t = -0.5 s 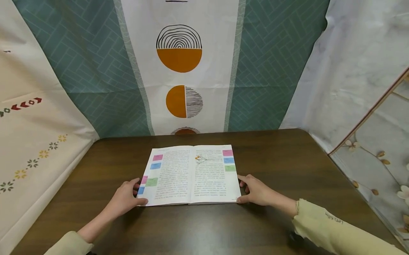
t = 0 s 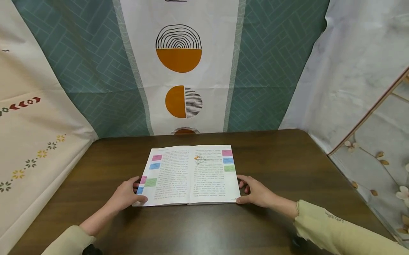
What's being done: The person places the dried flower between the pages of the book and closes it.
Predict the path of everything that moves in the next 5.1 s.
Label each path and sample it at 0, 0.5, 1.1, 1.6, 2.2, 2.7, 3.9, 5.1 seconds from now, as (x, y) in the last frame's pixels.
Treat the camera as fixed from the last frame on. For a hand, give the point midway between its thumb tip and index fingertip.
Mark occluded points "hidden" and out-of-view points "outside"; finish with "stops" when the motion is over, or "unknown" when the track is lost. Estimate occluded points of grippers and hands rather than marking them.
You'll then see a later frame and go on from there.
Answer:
paperback book with colored sticky notes: (190, 176) (190, 176) (189, 175) (188, 174) (189, 172) (192, 171) (204, 170) (212, 171)
left hand: (141, 190) (143, 190) (143, 187) (141, 185) (141, 170) (149, 158) (175, 143) (224, 154)

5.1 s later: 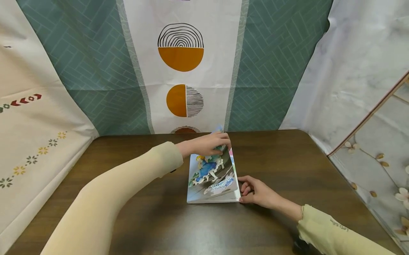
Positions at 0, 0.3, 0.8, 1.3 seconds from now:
left hand: (225, 153) (229, 159) (231, 165) (231, 165)

